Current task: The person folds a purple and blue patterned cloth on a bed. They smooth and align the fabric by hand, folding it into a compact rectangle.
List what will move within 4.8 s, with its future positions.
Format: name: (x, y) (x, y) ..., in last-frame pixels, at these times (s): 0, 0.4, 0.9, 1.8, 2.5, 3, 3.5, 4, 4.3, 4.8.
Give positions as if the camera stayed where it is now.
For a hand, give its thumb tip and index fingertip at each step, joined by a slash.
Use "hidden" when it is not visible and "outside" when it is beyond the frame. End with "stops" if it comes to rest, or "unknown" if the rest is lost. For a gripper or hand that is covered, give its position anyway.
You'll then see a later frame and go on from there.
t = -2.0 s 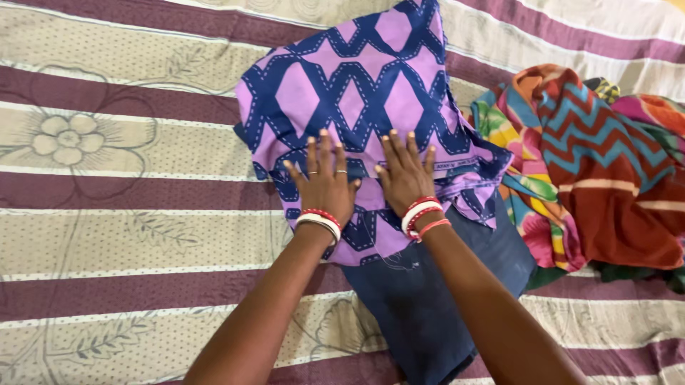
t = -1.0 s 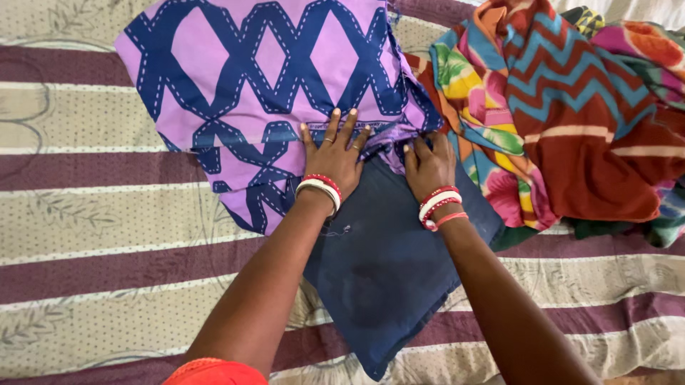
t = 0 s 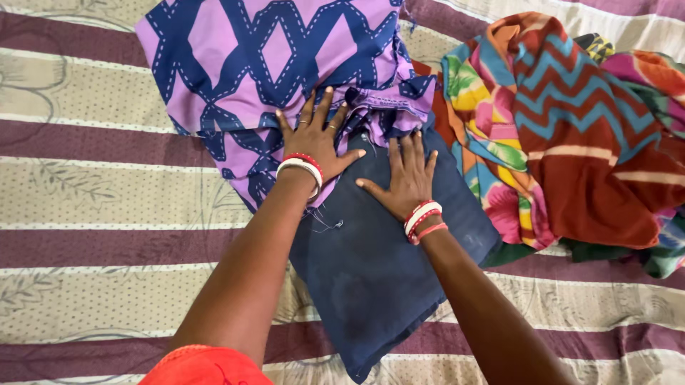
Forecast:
purple and blue patterned cloth: (280, 77) (285, 78) (296, 85) (308, 56) (313, 56) (307, 59) (304, 60) (291, 55) (270, 51) (274, 55)
navy blue pillow: (375, 214) (382, 216) (382, 208) (406, 194) (413, 198) (414, 197) (411, 203) (411, 191) (410, 183) (429, 177)
left hand: (359, 154)/(343, 104) (358, 150)/(351, 101) (340, 165)/(374, 150) (302, 114)/(313, 89) (337, 126)/(343, 103) (348, 136)/(358, 123) (325, 124)/(342, 97) (301, 98)/(315, 78) (283, 91)/(299, 68) (268, 101)/(283, 78)
right hand: (361, 182)/(395, 141) (358, 184)/(399, 142) (385, 157)/(384, 137) (450, 172)/(450, 165) (365, 170)/(398, 122) (371, 157)/(395, 133) (397, 144)/(403, 145) (440, 148)/(443, 148) (458, 153)/(462, 151) (500, 158)/(505, 162)

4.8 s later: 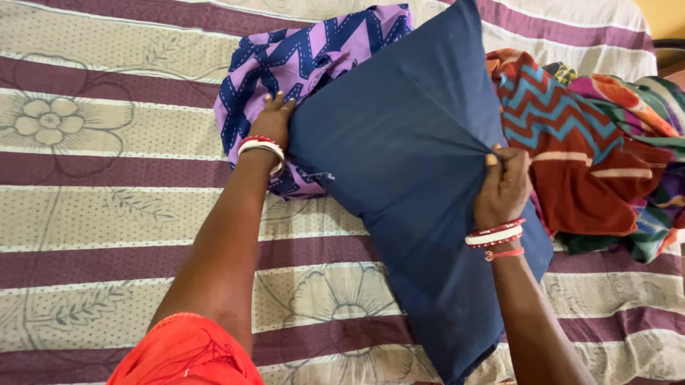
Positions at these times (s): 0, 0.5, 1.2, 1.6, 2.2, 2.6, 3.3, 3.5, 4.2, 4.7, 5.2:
purple and blue patterned cloth: (280, 75) (276, 76) (243, 91) (243, 91) (243, 91) (243, 91) (243, 91) (243, 91) (243, 91) (282, 55) (284, 52)
navy blue pillow: (428, 176) (392, 190) (380, 176) stops
left hand: (279, 119)/(292, 98) (253, 164)/(242, 137) (316, 149)/(300, 116) (314, 140)/(300, 108) (312, 147)/(304, 113) (309, 148)/(300, 113) (308, 151)/(297, 117) (306, 151)/(296, 116) (316, 153)/(281, 107) (243, 132)/(244, 120) (238, 143)/(236, 127)
right hand: (492, 153)/(497, 157) (409, 154)/(410, 150) (333, 167)/(358, 122) (339, 166)/(357, 125) (347, 165)/(357, 130) (359, 152)/(353, 136) (355, 144)/(366, 126) (344, 150)/(364, 117) (365, 155)/(366, 139) (318, 154)/(325, 113) (313, 158)/(313, 120)

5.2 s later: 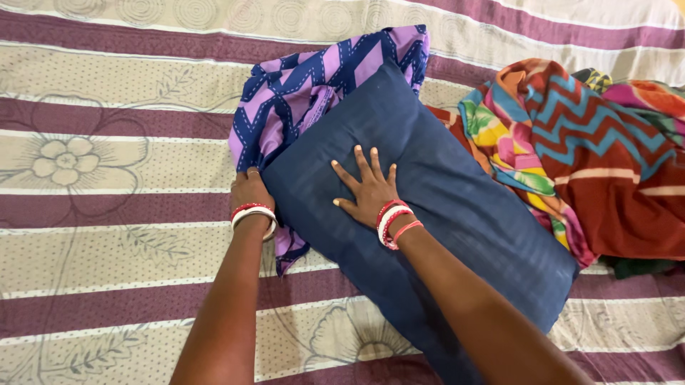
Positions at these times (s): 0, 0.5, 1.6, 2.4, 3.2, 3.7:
purple and blue patterned cloth: (300, 102) (301, 99) (288, 115) (305, 123) (307, 113) (313, 129)
navy blue pillow: (423, 222) (423, 222) (412, 230) (448, 237) (466, 229) (473, 229)
left hand: (257, 188)/(254, 171) (250, 188)/(249, 181) (254, 183)/(251, 179) (280, 207)/(281, 201) (268, 161)/(278, 144) (349, 253)/(367, 228)

